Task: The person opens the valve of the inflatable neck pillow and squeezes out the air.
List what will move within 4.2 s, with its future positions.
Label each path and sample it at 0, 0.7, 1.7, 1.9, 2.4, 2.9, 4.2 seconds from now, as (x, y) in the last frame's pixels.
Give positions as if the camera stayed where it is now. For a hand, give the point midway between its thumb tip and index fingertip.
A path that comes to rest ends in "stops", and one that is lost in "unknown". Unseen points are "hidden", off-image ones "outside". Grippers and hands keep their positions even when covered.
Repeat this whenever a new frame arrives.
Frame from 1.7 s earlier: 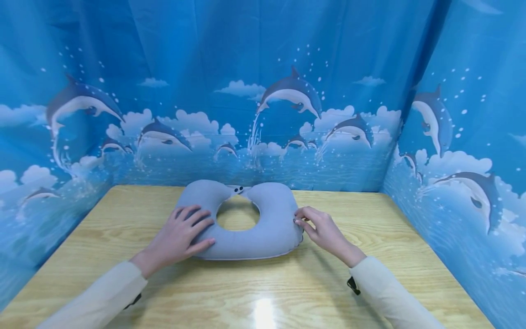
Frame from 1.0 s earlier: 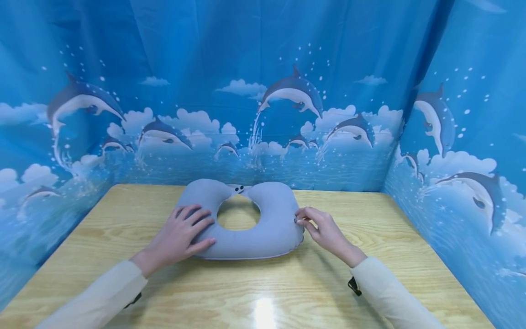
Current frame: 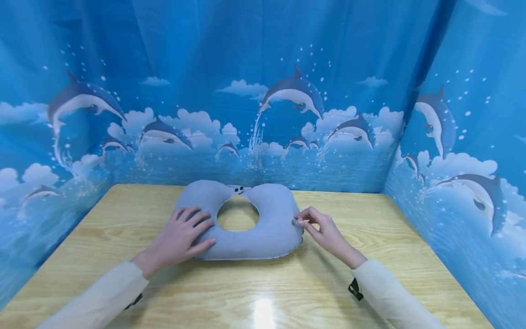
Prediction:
left hand: (215, 232) (241, 233) (283, 226) (283, 227) (282, 229) (282, 232) (280, 237)
right hand: (297, 221) (294, 223) (290, 226) (290, 226) (290, 229) (290, 230) (289, 236)

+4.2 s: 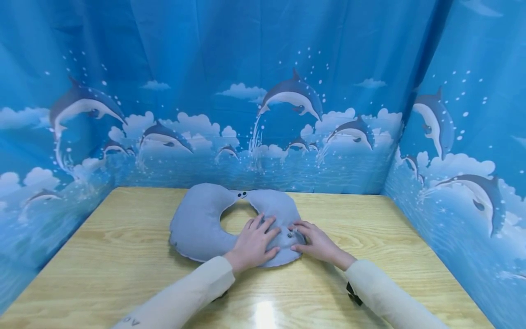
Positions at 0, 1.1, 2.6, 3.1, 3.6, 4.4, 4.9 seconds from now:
left hand: (280, 239) (279, 242) (251, 221) (218, 202) (213, 203) unknown

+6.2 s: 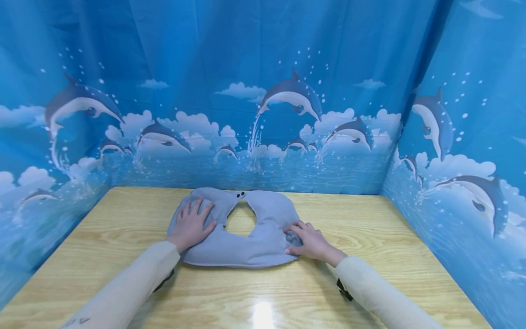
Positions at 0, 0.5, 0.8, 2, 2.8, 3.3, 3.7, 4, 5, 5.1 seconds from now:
left hand: (213, 213) (213, 214) (214, 214) (214, 213) (222, 209) (221, 211) (222, 213) (222, 213) (215, 230) (215, 231)

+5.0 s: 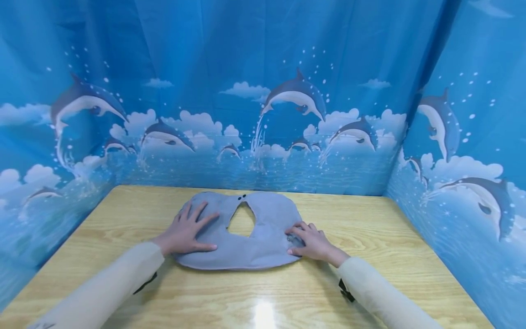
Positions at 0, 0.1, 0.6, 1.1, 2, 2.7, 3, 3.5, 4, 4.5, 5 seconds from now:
left hand: (217, 229) (218, 231) (219, 232) (219, 232) (222, 221) (227, 227) (229, 228) (231, 231) (232, 235) (224, 250) (225, 249)

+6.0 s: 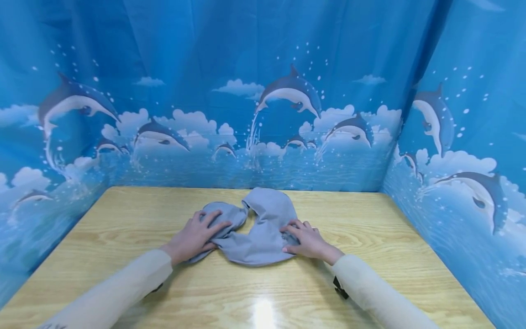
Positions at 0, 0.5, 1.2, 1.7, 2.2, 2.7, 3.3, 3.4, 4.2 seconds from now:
left hand: (225, 235) (220, 235) (220, 236) (225, 234) (234, 235) (236, 238) (238, 240) (239, 238) (249, 225)

